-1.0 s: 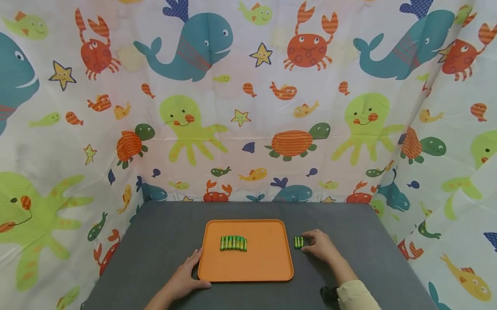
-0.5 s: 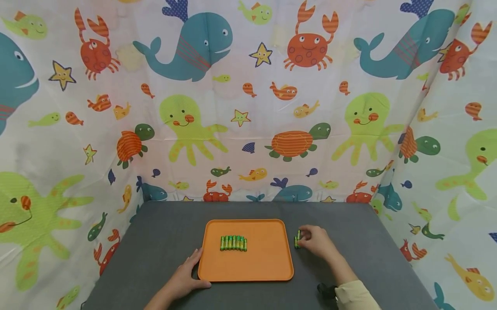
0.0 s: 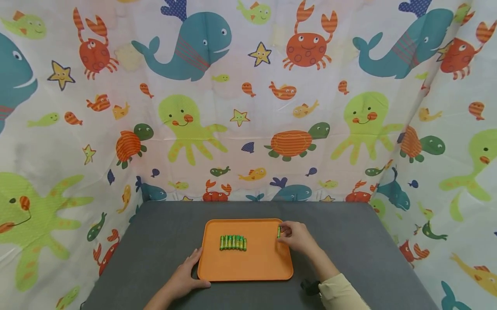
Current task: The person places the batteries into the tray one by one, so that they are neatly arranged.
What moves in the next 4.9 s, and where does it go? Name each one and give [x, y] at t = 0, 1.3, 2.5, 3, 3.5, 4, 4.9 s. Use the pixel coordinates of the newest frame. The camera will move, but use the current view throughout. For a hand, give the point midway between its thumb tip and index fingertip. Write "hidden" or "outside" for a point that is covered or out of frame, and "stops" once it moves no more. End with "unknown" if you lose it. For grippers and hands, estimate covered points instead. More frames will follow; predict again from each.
green and gold battery: [279, 232] [247, 245] stops
right hand: [279, 231] [247, 244] [259, 234] [277, 229] [297, 234] [300, 241] [300, 237]

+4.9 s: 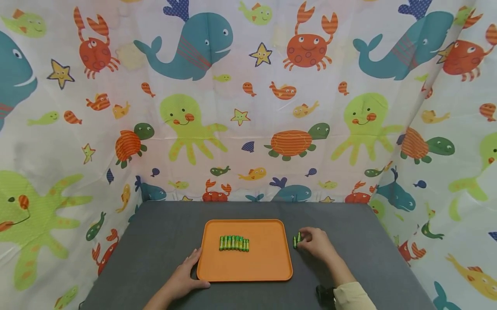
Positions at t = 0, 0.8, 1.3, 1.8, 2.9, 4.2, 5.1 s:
green and gold battery: [299, 237] [279, 229] [255, 237] [250, 245] stops
green and gold battery: [295, 242] [295, 242] [295, 242] [295, 242] hidden [294, 241] [290, 233]
right hand: [300, 237] [279, 229] [257, 237] [251, 244] [264, 232] [293, 240] [289, 231]

